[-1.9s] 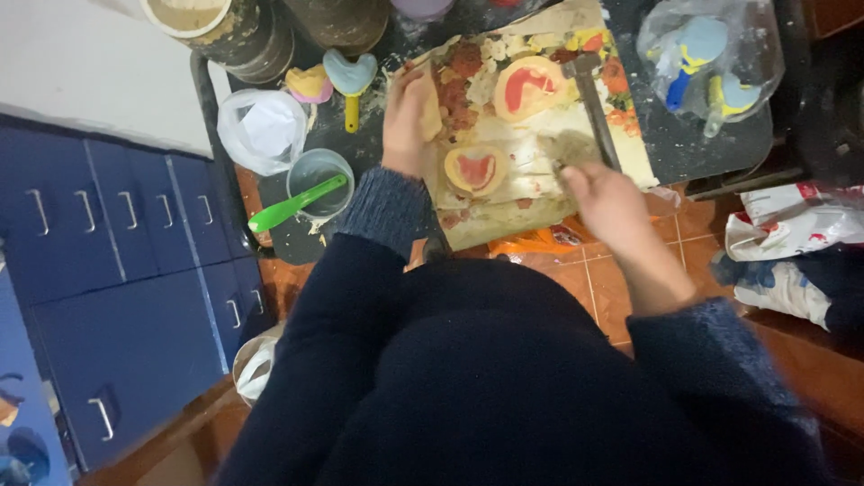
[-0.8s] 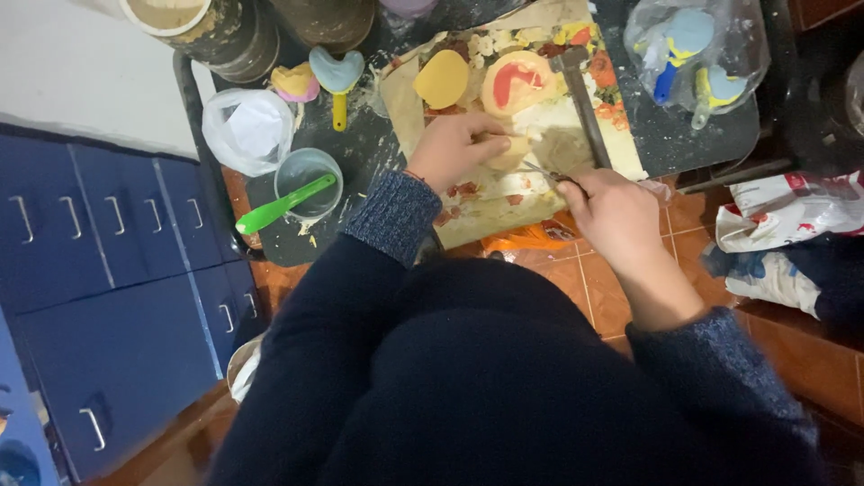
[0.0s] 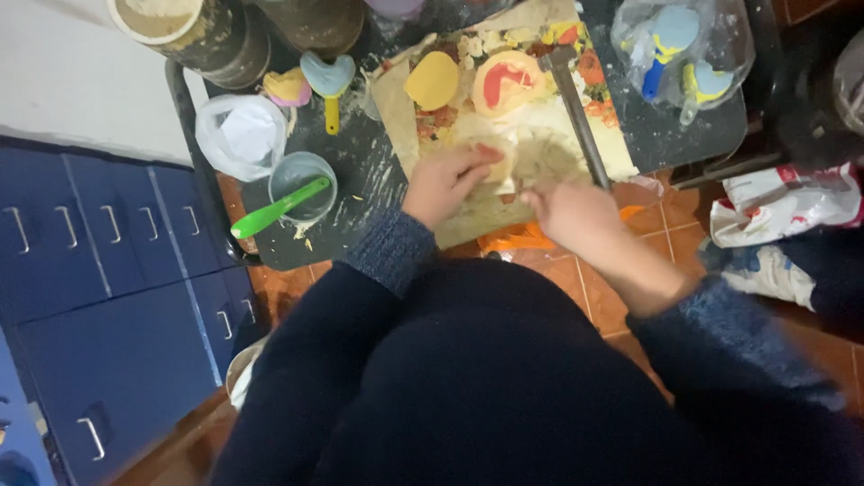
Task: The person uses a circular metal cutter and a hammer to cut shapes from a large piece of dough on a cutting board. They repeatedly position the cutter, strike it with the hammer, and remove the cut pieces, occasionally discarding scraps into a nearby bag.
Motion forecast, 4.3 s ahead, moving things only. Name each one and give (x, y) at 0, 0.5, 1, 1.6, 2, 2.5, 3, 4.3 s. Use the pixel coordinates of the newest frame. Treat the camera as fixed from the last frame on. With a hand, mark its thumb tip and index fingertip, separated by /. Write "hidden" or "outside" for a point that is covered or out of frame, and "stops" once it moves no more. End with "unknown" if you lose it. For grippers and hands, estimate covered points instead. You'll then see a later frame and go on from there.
metal hammer: (576, 113) (576, 113) (576, 113) (576, 113) (576, 113) (576, 113) (599, 117) (583, 142)
small knife with dark handle: (516, 197) (575, 150) (639, 100) stops
yellow plaster slab: (432, 80) (432, 75) (466, 74) (665, 229) hidden hidden hidden hidden
small plaster cast with pink denture: (489, 161) (498, 176) stops
large plaster cast with red arch: (509, 84) (509, 84) (509, 84) (509, 84) (509, 84) (509, 84) (509, 84) (533, 92)
orange plastic bag: (520, 240) (520, 240) (520, 240) (588, 224) (628, 223) (614, 231) (570, 232) (570, 232)
left hand: (487, 170)/(499, 157) (416, 69)/(399, 43) (467, 101)/(440, 40) (626, 251)/(632, 238) (611, 234)/(607, 210) (569, 241)/(569, 239) (566, 145)/(573, 109) (555, 59)/(538, 47)
right hand: (526, 198)/(550, 204) (633, 117)/(647, 90) (659, 185)/(653, 173) (604, 259)/(600, 256) (623, 281)/(618, 272) (649, 255)/(646, 238) (640, 174)/(659, 164) (590, 175)/(585, 177)

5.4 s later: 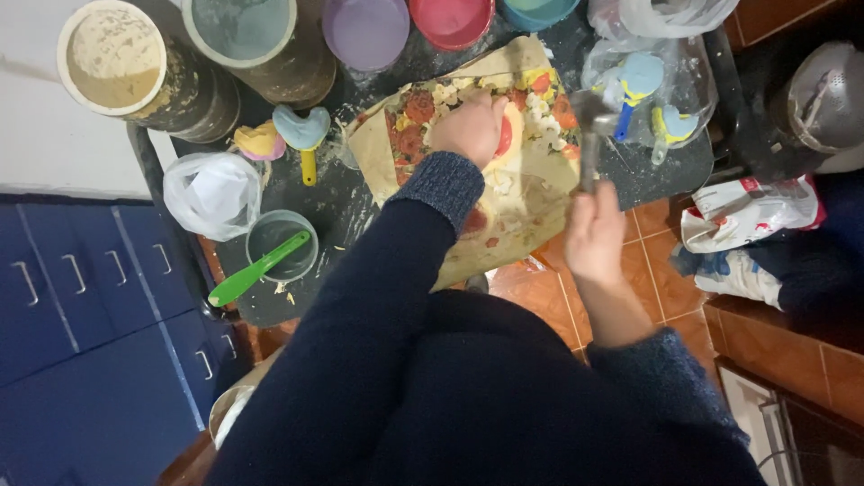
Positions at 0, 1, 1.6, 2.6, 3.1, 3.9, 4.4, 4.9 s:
metal hammer: (590, 155) hidden (577, 164) (563, 182) (570, 168) (593, 175) stops
large plaster cast with red arch: (504, 132) (464, 128) (485, 132) (499, 142) (487, 144) (500, 151) (481, 147) (488, 125)
left hand: (501, 99)/(485, 103) (456, 89)/(471, 109) (489, 127)/(473, 96) (502, 96)/(482, 120) (487, 143)/(475, 130) (502, 153)/(495, 135) (471, 145)/(478, 115) (502, 158)/(488, 87)
right hand: (571, 194)/(567, 195) (522, 159)/(524, 116) (598, 264)/(592, 254) (569, 217)/(567, 224) (575, 201)/(587, 194) (551, 173)/(559, 172) (625, 235)/(629, 228) (495, 153)/(493, 136)

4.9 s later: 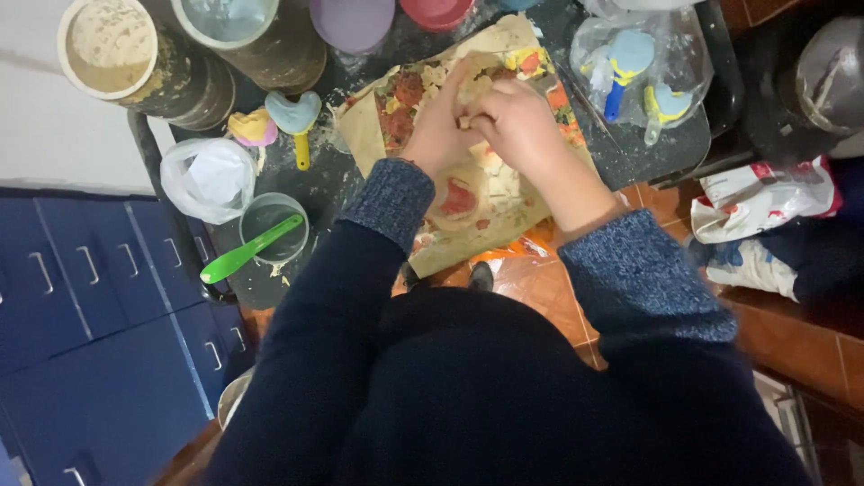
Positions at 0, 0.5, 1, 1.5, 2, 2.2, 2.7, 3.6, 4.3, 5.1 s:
metal hammer: (538, 110) (538, 110) (538, 110) (544, 128) (499, 162) (519, 149) (523, 153) hidden (553, 118) (553, 118)
small knife with dark handle: (586, 103) (586, 103) (586, 103) (586, 103) (586, 103) (586, 103) (586, 103) (586, 103) (585, 112) (585, 124)
large plaster cast with red arch: (473, 97) (473, 120) (480, 128) (482, 131) (479, 130) (479, 129) (474, 124) (417, 136) (425, 122) (427, 144)
left hand: (487, 130)/(469, 57) (460, 120)/(461, 81) (485, 88)/(464, 102) (485, 89)/(468, 101) (481, 85)/(468, 101) (479, 82)/(466, 106) (472, 83)/(462, 98) (420, 82)/(437, 116) (430, 126)/(432, 100) (434, 172)/(420, 118)
right hand: (478, 124)/(474, 106) (637, 175)/(645, 175) (638, 190)/(643, 191) (571, 170)/(580, 168) (531, 195)/(537, 189) (531, 190)/(542, 182) (535, 190)/(543, 195) (533, 153)/(521, 131) (537, 252)/(538, 245) (597, 152)/(600, 130)

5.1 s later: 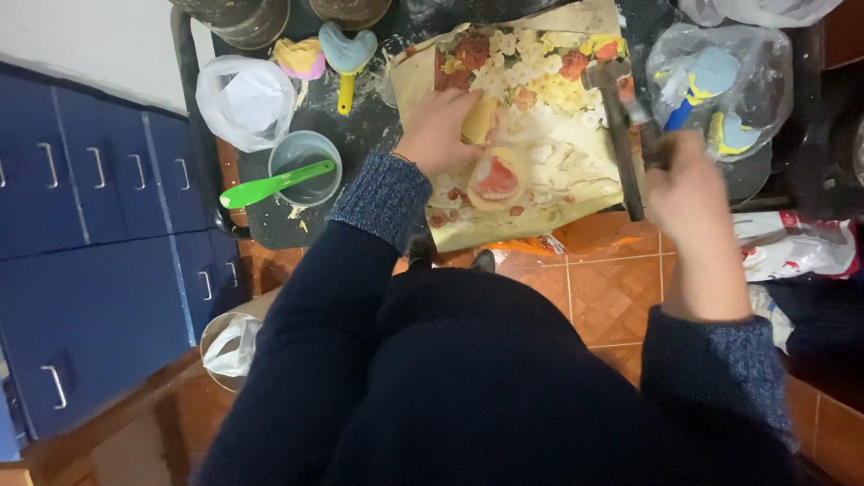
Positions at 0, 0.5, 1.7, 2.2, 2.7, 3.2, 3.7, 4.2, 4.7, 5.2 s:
small knife with dark handle: (648, 135) (527, 116) (563, 101) (587, 115) (610, 129) stops
large plaster cast with red arch: (478, 120) (482, 108) (478, 112) (563, 138) (618, 273) hidden hidden hidden hidden hidden
pink denture with white teeth: hidden hidden hidden hidden (760, 291) (673, 279) (701, 291) (693, 302) (677, 284) (671, 283)
left hand: (479, 153)/(477, 91) (477, 137)/(484, 79) (484, 140)/(479, 81) (569, 186)/(575, 105) (628, 281)/(622, 264) (645, 263)/(642, 272) (700, 300)/(699, 288) (694, 294)/(681, 294) (689, 297)/(684, 279) (683, 297)/(689, 272)
right hand: (658, 169)/(665, 146) (532, 122)/(548, 124) (557, 107)/(573, 110) (582, 144)/(570, 133) (800, 300)/(783, 285) (699, 299)/(697, 295) (689, 304)/(665, 289) (684, 308)/(662, 303) (716, 292)/(682, 302) (688, 276)/(681, 281)

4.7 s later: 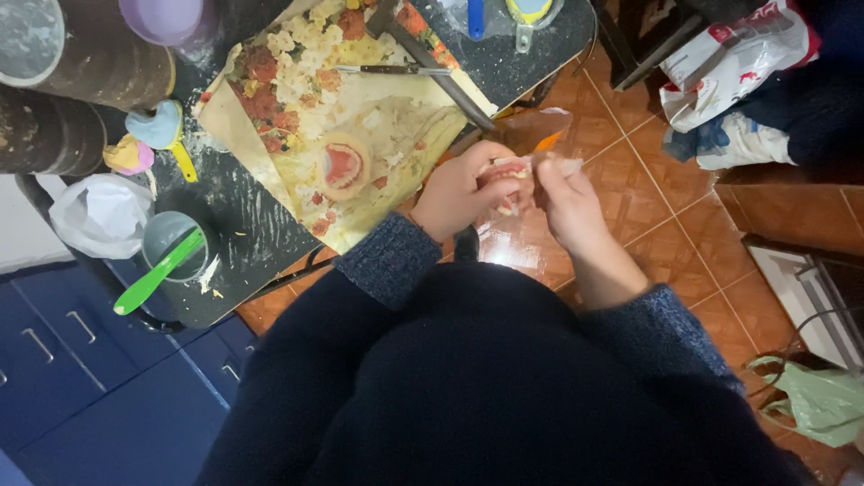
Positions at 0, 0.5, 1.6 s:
pink denture with white teeth: (506, 175) (511, 176) (473, 150)
left hand: (515, 182)/(514, 166) (515, 185)/(505, 159) (457, 126)/(461, 128)
right hand: (544, 162)/(526, 189) (531, 159)/(533, 167) (514, 132)/(518, 120)

